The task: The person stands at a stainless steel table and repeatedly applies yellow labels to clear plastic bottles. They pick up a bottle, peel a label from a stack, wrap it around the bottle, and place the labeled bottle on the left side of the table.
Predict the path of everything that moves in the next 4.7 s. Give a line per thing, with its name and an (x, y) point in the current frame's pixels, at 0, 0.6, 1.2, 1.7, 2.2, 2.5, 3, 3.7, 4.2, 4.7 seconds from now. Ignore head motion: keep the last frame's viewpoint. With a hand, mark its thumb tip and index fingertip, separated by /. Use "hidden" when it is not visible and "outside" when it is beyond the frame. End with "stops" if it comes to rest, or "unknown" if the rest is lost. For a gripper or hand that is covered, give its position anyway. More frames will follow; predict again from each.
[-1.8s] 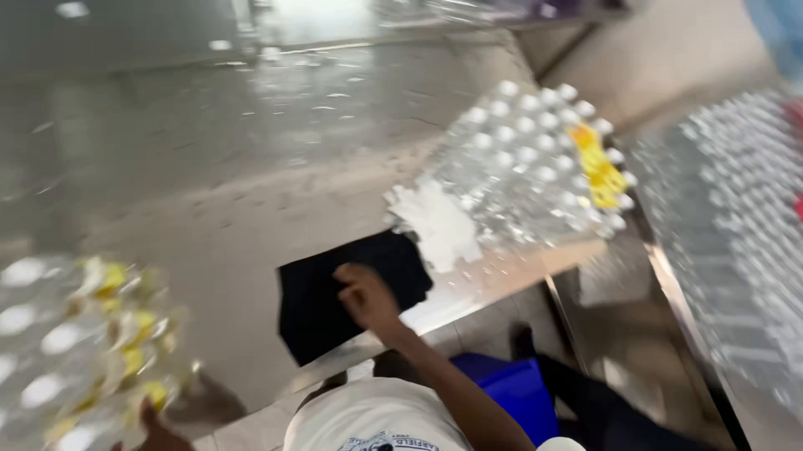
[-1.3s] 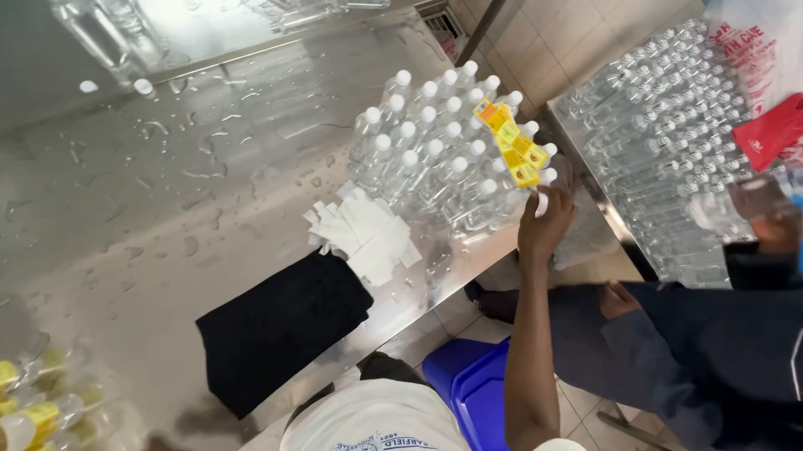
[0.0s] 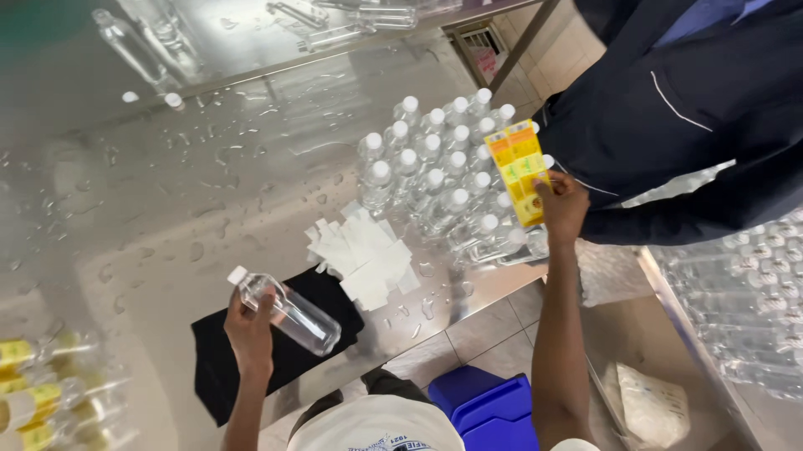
clear plastic bottle: (289, 313) (282, 343) (274, 344) stops
yellow label: (528, 169) (382, 267) (206, 366) (209, 396) (225, 399) (237, 389) (232, 336) (323, 315) (356, 314) (366, 325)
left hand: (273, 294)/(265, 283) (278, 320)/(246, 308) (185, 368)/(188, 353) (193, 395)/(205, 377) (203, 393)/(213, 366) (238, 383)/(237, 362) (198, 347)/(185, 332) (312, 316)/(308, 293) (342, 294)/(352, 278) (340, 279)/(353, 290)
right hand: (535, 180)/(543, 174) (407, 279)/(407, 269) (222, 416)/(223, 370) (202, 407)/(194, 376) (215, 413)/(203, 376) (247, 374)/(237, 365) (411, 269)/(408, 272) (332, 305)/(325, 298) (356, 305)/(348, 292) (382, 294)/(375, 286)

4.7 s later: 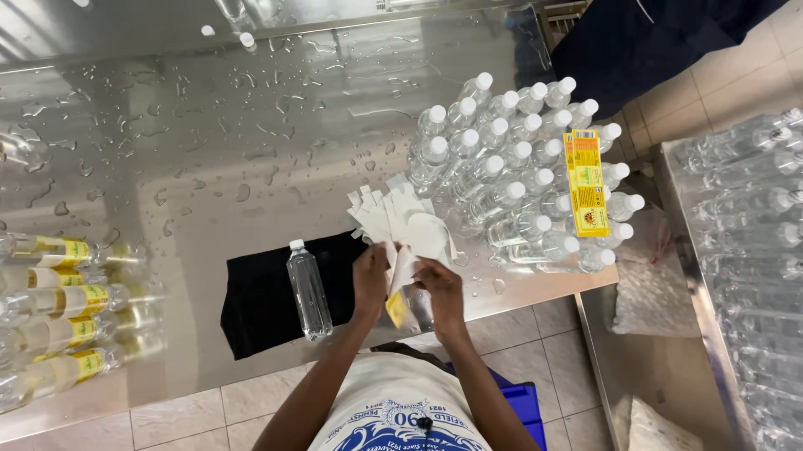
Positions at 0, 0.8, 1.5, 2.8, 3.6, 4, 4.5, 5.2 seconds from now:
clear plastic bottle: (309, 291) (309, 291) (309, 291) (309, 291) (217, 297) (92, 372) (116, 354) hidden
yellow label: (399, 291) (343, 283) (287, 305) (307, 315) (245, 316) (124, 392) hidden hidden
left hand: (383, 240)/(393, 253) (322, 261)/(346, 257) (282, 311)/(295, 304) (308, 322)/(287, 312) (218, 315)/(228, 300) (117, 374)/(125, 335) (151, 348)/(104, 342) (246, 307)/(248, 301)
right hand: (421, 264)/(415, 255) (376, 310)/(355, 307) (351, 323)/(350, 303) (319, 314)/(327, 318) (243, 347)/(293, 298) (158, 396)/(152, 351) (118, 365)/(108, 335) (445, 259)/(440, 263)

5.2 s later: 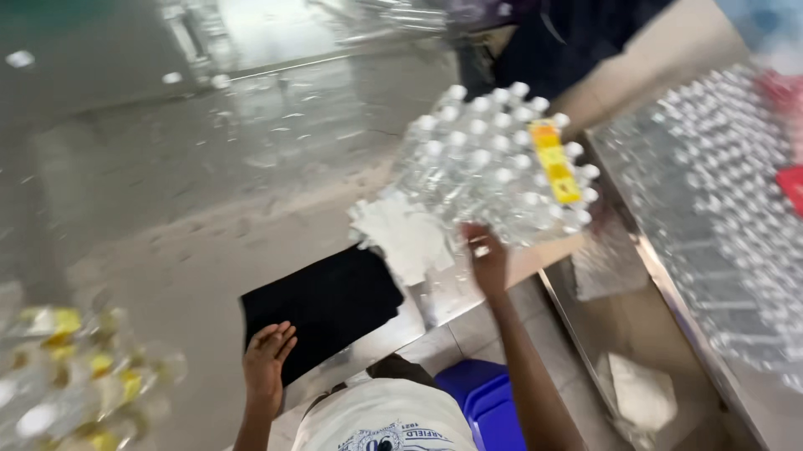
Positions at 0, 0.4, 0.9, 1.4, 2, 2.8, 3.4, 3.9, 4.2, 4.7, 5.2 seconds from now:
clear plastic bottle: hidden (431, 169) (420, 173) (334, 306) (347, 318) (339, 309) stops
yellow label: hidden hidden (572, 146) (419, 255) (369, 311) (313, 331) (335, 347) (352, 299) (350, 289) (367, 274) (406, 256)
white backing strip: hidden hidden hidden hidden hidden hidden hidden hidden (369, 281) (412, 228) (432, 219)
left hand: (277, 333)/(277, 328) (418, 244)/(413, 240) (434, 174)/(407, 154) (344, 281)/(318, 280) (352, 283)/(338, 261) (300, 330)/(309, 319) (323, 328)/(329, 316) (356, 308)/(356, 295) (342, 289)/(340, 277) (353, 262)/(339, 243) (358, 264)/(373, 256)
right hand: (465, 239)/(463, 242) (569, 175)/(581, 169) (580, 169)/(587, 166) (440, 270)/(432, 264) (376, 339)/(359, 336) (311, 342)/(310, 309) (333, 327)/(326, 313) (360, 298)/(354, 291) (381, 285)/(379, 289) (400, 254)/(394, 243) (408, 241)/(403, 241)

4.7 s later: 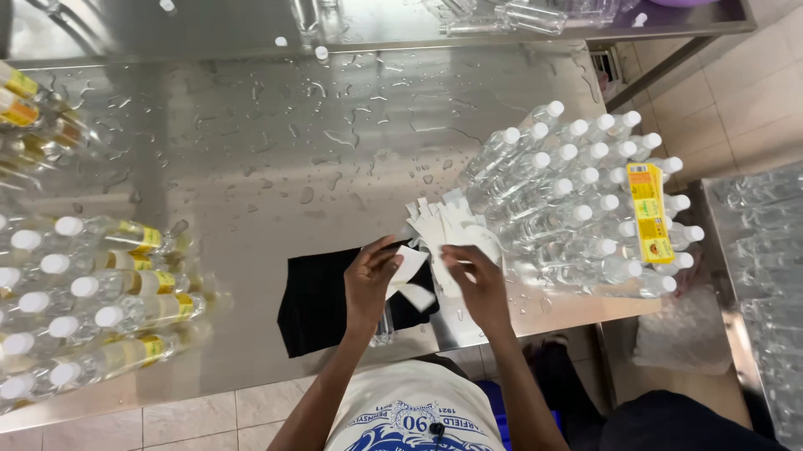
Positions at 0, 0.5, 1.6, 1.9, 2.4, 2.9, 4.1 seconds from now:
yellow label: (408, 273) (453, 266) (599, 267) (533, 263) (388, 300) (381, 314) (379, 317)
white backing strip: (467, 241) (491, 236) hidden hidden hidden hidden hidden
left hand: (398, 257)/(390, 235) (402, 261)/(419, 256) (425, 203)/(423, 201) (463, 245)/(471, 253) (376, 294)/(375, 296) (364, 320)/(362, 317) (369, 318)/(365, 322)
right hand: (446, 264)/(443, 251) (459, 252)/(453, 250) (626, 288)/(622, 282) (527, 299)/(514, 290) (446, 326)/(436, 317) (398, 319)/(397, 322) (376, 327)/(394, 320)

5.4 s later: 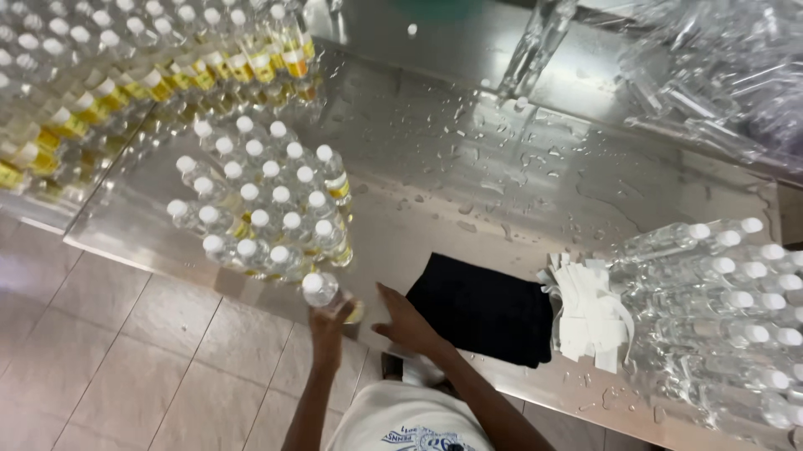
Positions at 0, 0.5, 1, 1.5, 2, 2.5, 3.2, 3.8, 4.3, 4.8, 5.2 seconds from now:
clear plastic bottle: (331, 298) hidden hidden hidden hidden (314, 268) stops
clear plastic bottle: hidden hidden (644, 245) (639, 240) (526, 282) (487, 316) stops
yellow label: (350, 311) hidden hidden hidden hidden (324, 273) stops
yellow label: hidden hidden outside outside (652, 335) (531, 303) (479, 306) (478, 321) (504, 334) (541, 356) (571, 350)
left hand: (357, 298)/(341, 289) (340, 282)/(311, 289) unknown
right hand: (372, 327)/(378, 284) (610, 349)/(618, 336) outside outside (671, 372)/(674, 370) (554, 337)/(550, 333) (474, 319)/(491, 298) (470, 329)/(486, 304) (505, 338)/(512, 321) (557, 339)/(549, 336) (589, 350)/(589, 348)

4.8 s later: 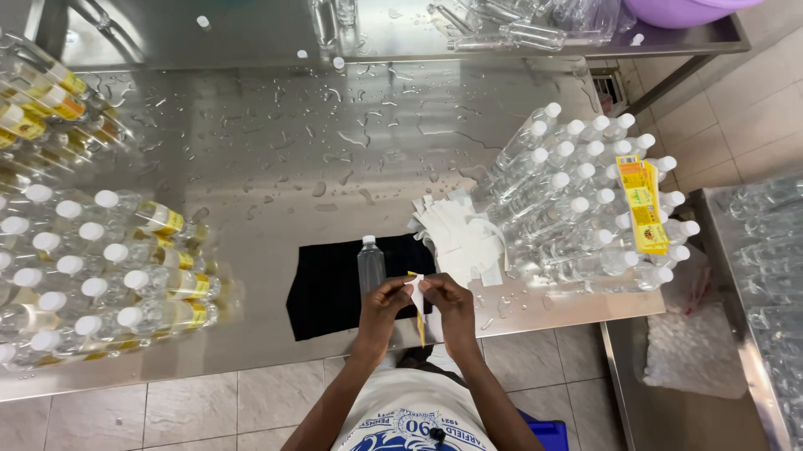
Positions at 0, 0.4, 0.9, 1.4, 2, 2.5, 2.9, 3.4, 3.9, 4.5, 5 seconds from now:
yellow label: (418, 303) (441, 285) (427, 267) (449, 284) (440, 276) (429, 303) (454, 282) (563, 286) (537, 274) (411, 280) (380, 300)
white backing strip: hidden hidden (463, 298) (437, 323) (426, 304) (398, 279) (430, 297) (422, 239) hidden hidden hidden
left hand: (410, 285)/(416, 277) (436, 273)/(441, 265) (420, 260)/(418, 249) (445, 267)/(438, 249) (422, 285)/(425, 270) (430, 287)/(435, 280) (401, 266)/(413, 271) (402, 222)/(406, 222) (472, 254)/(485, 276) (395, 282)/(393, 284) (367, 306)/(363, 306)
right hand: (422, 282)/(416, 282) (452, 280)/(452, 277) (473, 310)/(475, 317) (467, 276)/(464, 269) (465, 279)/(462, 274) (435, 293)/(432, 287) (474, 299)/(473, 290) (614, 310)/(612, 304) (528, 304)/(524, 292) (481, 300)/(483, 280) (396, 303)/(396, 313)

